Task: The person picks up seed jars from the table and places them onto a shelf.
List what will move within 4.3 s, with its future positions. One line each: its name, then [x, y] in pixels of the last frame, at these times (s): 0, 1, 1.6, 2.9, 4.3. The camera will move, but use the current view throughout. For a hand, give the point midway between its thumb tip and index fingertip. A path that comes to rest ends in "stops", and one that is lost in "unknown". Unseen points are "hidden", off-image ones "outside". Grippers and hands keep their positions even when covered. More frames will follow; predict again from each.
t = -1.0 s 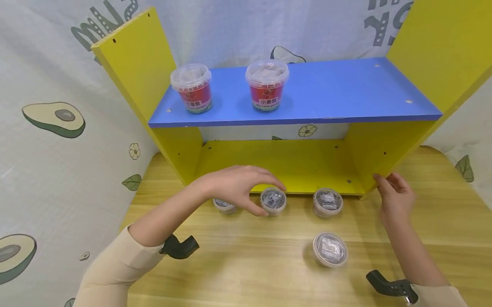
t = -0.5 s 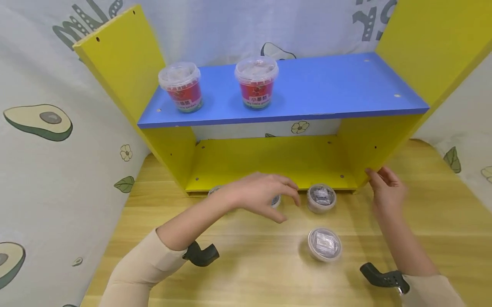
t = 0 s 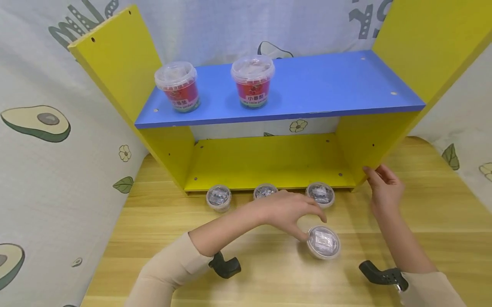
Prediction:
clear-lidded seed jar with red label: [323, 243] [327, 247] [327, 247] [319, 236] [295, 189]
left hand: [328, 233] [344, 254] [344, 253] [338, 242] [312, 194]

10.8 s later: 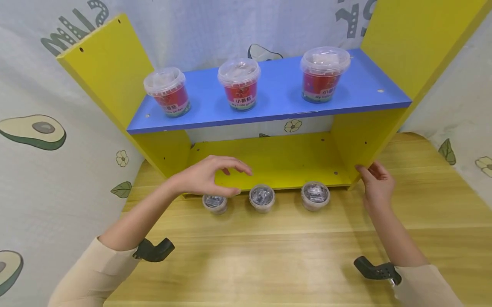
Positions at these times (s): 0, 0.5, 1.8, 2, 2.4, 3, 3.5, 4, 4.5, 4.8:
small clear-lidded seed jar: [215, 202] [215, 202] [216, 199] [216, 198] [216, 196] [208, 189] [198, 179] [199, 172] stops
left hand: [254, 184] [240, 195] [232, 200] [231, 198] [232, 195] [224, 187] [215, 177] [214, 171] stops

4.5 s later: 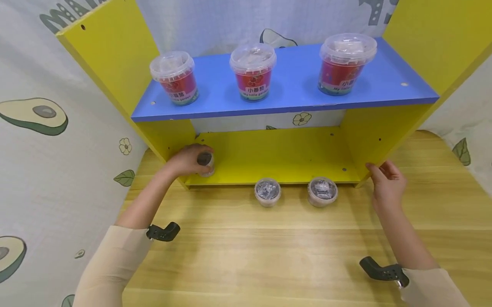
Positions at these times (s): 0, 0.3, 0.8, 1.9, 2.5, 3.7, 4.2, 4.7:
left hand: [220, 162] [219, 161] [220, 161] [231, 162] [239, 182] [281, 191] [288, 194] [289, 195]

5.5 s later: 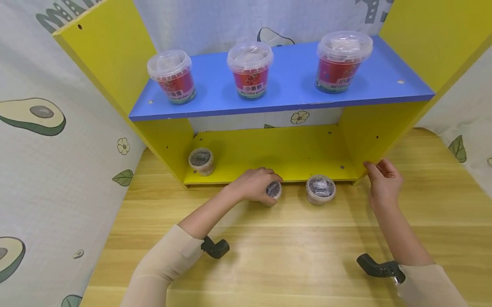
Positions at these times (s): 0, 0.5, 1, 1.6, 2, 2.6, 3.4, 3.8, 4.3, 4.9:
small clear-lidded seed jar: [272, 191] [273, 186] [268, 183] [258, 167] [256, 161] stops
left hand: [289, 192] [291, 187] [286, 183] [275, 166] [273, 160] [274, 160] [274, 160] [273, 160] [276, 157] [284, 159]

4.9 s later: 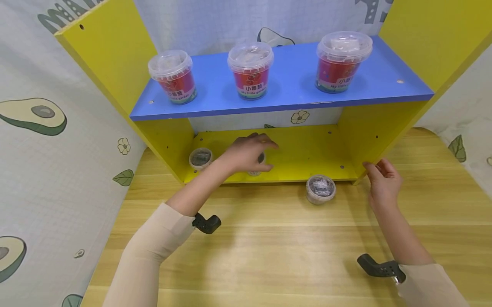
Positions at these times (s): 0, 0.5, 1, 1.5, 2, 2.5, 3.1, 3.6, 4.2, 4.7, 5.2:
small clear-lidded seed jar: [321, 189] [321, 189] [321, 189] [321, 189] [321, 189] [323, 190] [325, 191] [325, 191] [326, 192] [329, 191] [326, 173]
left hand: [285, 159] [297, 177] [303, 188] [318, 195] [332, 193] [341, 195] [343, 194] [341, 195] [343, 196] [346, 194] [346, 177]

